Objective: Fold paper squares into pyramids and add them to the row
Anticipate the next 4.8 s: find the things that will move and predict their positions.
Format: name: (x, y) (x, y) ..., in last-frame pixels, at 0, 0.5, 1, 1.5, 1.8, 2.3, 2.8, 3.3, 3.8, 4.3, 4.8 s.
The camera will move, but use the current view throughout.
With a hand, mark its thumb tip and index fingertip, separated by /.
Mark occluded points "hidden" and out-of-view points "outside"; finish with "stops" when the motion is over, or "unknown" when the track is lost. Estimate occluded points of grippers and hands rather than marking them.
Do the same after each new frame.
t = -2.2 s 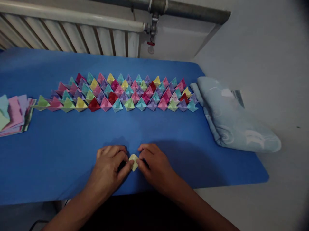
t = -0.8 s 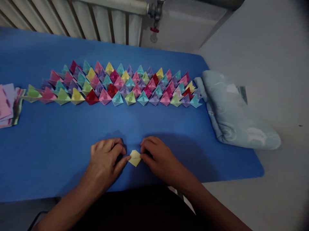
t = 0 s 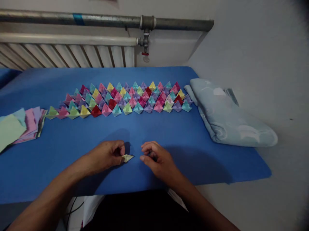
yellow origami paper piece: (127, 158) (134, 155) (136, 154) (137, 161) (137, 160) stops
left hand: (126, 159)/(123, 157) (132, 159)/(131, 155) (132, 155)/(135, 158) (132, 166)/(137, 163) (131, 166)/(136, 163) (134, 160)/(135, 162) (134, 157)/(131, 163) (134, 157)/(130, 164) (133, 157)/(130, 164) (132, 162)/(138, 159) (126, 171)/(137, 161)
right hand: (142, 158)/(142, 153) (136, 156)/(135, 160) (142, 155)/(137, 157) (143, 163)/(138, 163) (144, 162)/(139, 166) (140, 157)/(139, 161) (140, 156)/(140, 159) (141, 156)/(141, 159) (142, 155)/(141, 160) (142, 156)/(141, 159) (139, 157)/(141, 157)

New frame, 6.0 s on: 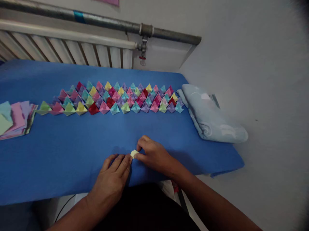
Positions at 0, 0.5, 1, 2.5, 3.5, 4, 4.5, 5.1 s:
yellow origami paper piece: (134, 154) (135, 154) (128, 124) (118, 121) stops
left hand: (121, 170)/(134, 160) (119, 167)/(132, 157) (113, 117)/(117, 114) (116, 119)/(115, 124) (115, 119)/(116, 122) (113, 119)/(114, 122) (107, 117)/(112, 119) (112, 123)/(115, 119)
right hand: (136, 154)/(138, 152) (141, 155)/(138, 154) (129, 125)/(134, 123) (122, 122)/(122, 125) (120, 122)/(117, 124) (120, 122)/(118, 125) (125, 121)/(124, 123) (124, 121)/(123, 123)

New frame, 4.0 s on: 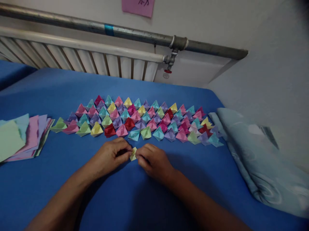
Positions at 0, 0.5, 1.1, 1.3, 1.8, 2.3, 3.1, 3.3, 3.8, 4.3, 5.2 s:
yellow origami paper piece: (134, 154) (133, 153) (134, 153) (132, 155) (134, 163) (134, 162) (135, 162) (135, 162) (134, 163) (133, 164) (132, 168)
left hand: (131, 152)/(131, 155) (124, 148)/(129, 149) (128, 154)/(132, 148) (124, 152)/(130, 146) (129, 157)/(136, 152) (129, 156)/(130, 159) (131, 156)/(129, 158) (132, 156)/(130, 157) (130, 156)/(130, 158) (131, 149)/(132, 146) (128, 165)/(131, 162)
right hand: (139, 155)/(136, 159) (145, 156)/(144, 159) (145, 157)/(143, 160) (143, 161)/(141, 165) (139, 160)/(136, 158) (136, 155)/(138, 159) (138, 155)/(138, 157) (138, 156)/(138, 157) (137, 155)/(137, 157) (134, 157)/(133, 160) (141, 164)/(136, 158)

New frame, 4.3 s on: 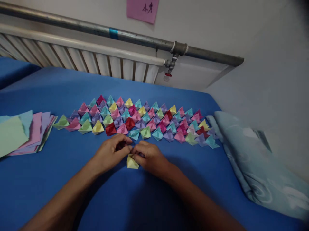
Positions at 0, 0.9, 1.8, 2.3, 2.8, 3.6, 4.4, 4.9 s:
left hand: (131, 147)/(132, 145) (128, 163)/(131, 160) (130, 159)/(130, 162) (131, 157)/(128, 162) (131, 156)/(129, 161) (131, 157)/(129, 162) (132, 154)/(132, 156) (132, 154)/(130, 159)
right hand: (133, 156)/(132, 159) (140, 163)/(136, 157) (141, 161)/(137, 161) (138, 159)/(138, 161) (137, 157)/(137, 159) (140, 157)/(138, 159) (138, 155)/(138, 158) (137, 153)/(138, 156)

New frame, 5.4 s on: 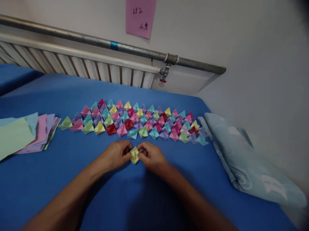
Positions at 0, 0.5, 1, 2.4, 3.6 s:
yellow origami paper piece: (135, 155) (134, 156) (133, 158) (212, 154) (206, 150)
left hand: (133, 154)/(132, 153) (128, 153)/(128, 152) (121, 151)/(121, 150) (169, 163)/(167, 165) (169, 163)/(166, 165)
right hand: (140, 154)/(136, 152) (142, 148)/(142, 147) (137, 172)/(135, 168) (215, 161)/(209, 160) (214, 154)/(212, 150)

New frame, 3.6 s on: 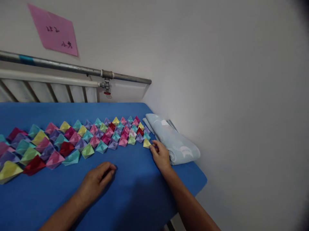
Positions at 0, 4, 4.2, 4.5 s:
right hand: (152, 144)/(151, 141) (75, 181)/(75, 189) (74, 190)/(74, 195) (78, 188)/(80, 189)

